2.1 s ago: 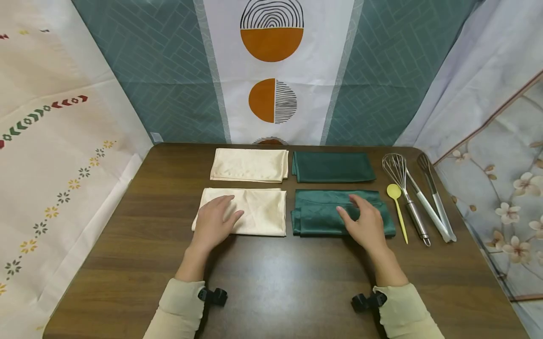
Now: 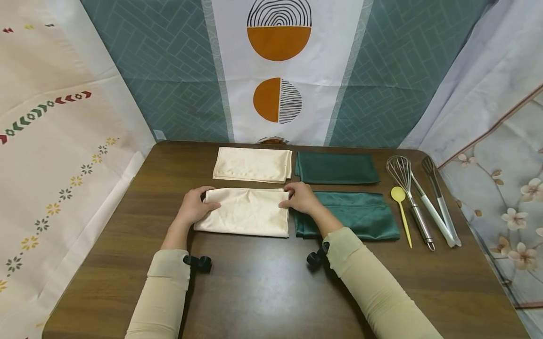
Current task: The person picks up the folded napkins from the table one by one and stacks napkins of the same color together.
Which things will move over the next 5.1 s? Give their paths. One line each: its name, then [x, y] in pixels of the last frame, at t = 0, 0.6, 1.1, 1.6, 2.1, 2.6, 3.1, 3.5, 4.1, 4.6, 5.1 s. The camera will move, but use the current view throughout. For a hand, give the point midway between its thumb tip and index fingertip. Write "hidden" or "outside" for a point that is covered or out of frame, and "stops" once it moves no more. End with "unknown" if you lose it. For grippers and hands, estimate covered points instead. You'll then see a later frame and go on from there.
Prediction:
folded cream napkin: [245, 211] [249, 207] [251, 207] [251, 204] [251, 202] [252, 200] [252, 197] [251, 187] [252, 171] [253, 163] [253, 158]
left hand: [214, 196] [221, 197] [215, 206] [215, 196] [212, 200] [215, 201] [217, 198] [216, 190] [218, 172] [219, 162] [220, 155]
right hand: [278, 197] [280, 191] [283, 200] [285, 197] [285, 204] [286, 201] [279, 199] [284, 194] [284, 175] [284, 164] [284, 159]

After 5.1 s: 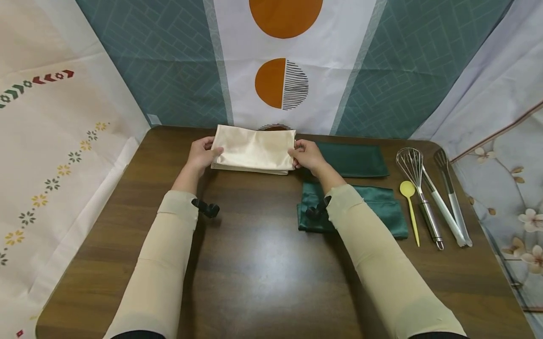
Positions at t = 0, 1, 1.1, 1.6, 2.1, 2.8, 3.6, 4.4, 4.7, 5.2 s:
left hand: [219, 144] [213, 148] [212, 149] [215, 144] [248, 166] [272, 185] [297, 192] [304, 198] [299, 207] [300, 205]
right hand: [287, 149] [285, 154] [285, 154] [302, 153] [328, 166] [361, 184] [381, 197] [370, 206] [366, 211] [370, 212]

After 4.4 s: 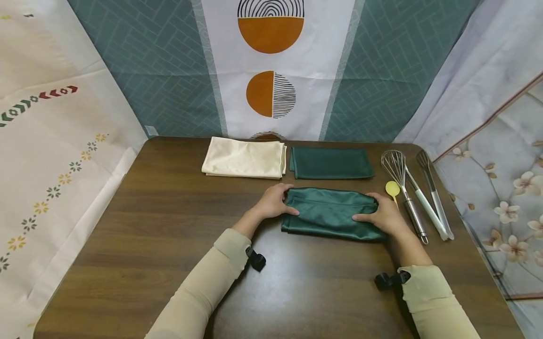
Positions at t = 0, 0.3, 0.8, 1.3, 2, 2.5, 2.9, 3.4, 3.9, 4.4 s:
folded dark green napkin: [333, 214] [333, 213] [330, 211] [332, 206] [333, 206] [335, 192] [336, 177] [334, 164] [334, 159] [333, 158]
left hand: [295, 200] [290, 208] [291, 206] [288, 202] [294, 199] [292, 192] [296, 175] [295, 160] [298, 153] [298, 150]
right hand: [357, 206] [354, 210] [357, 211] [363, 201] [361, 211] [365, 196] [364, 179] [361, 161] [361, 154] [363, 152]

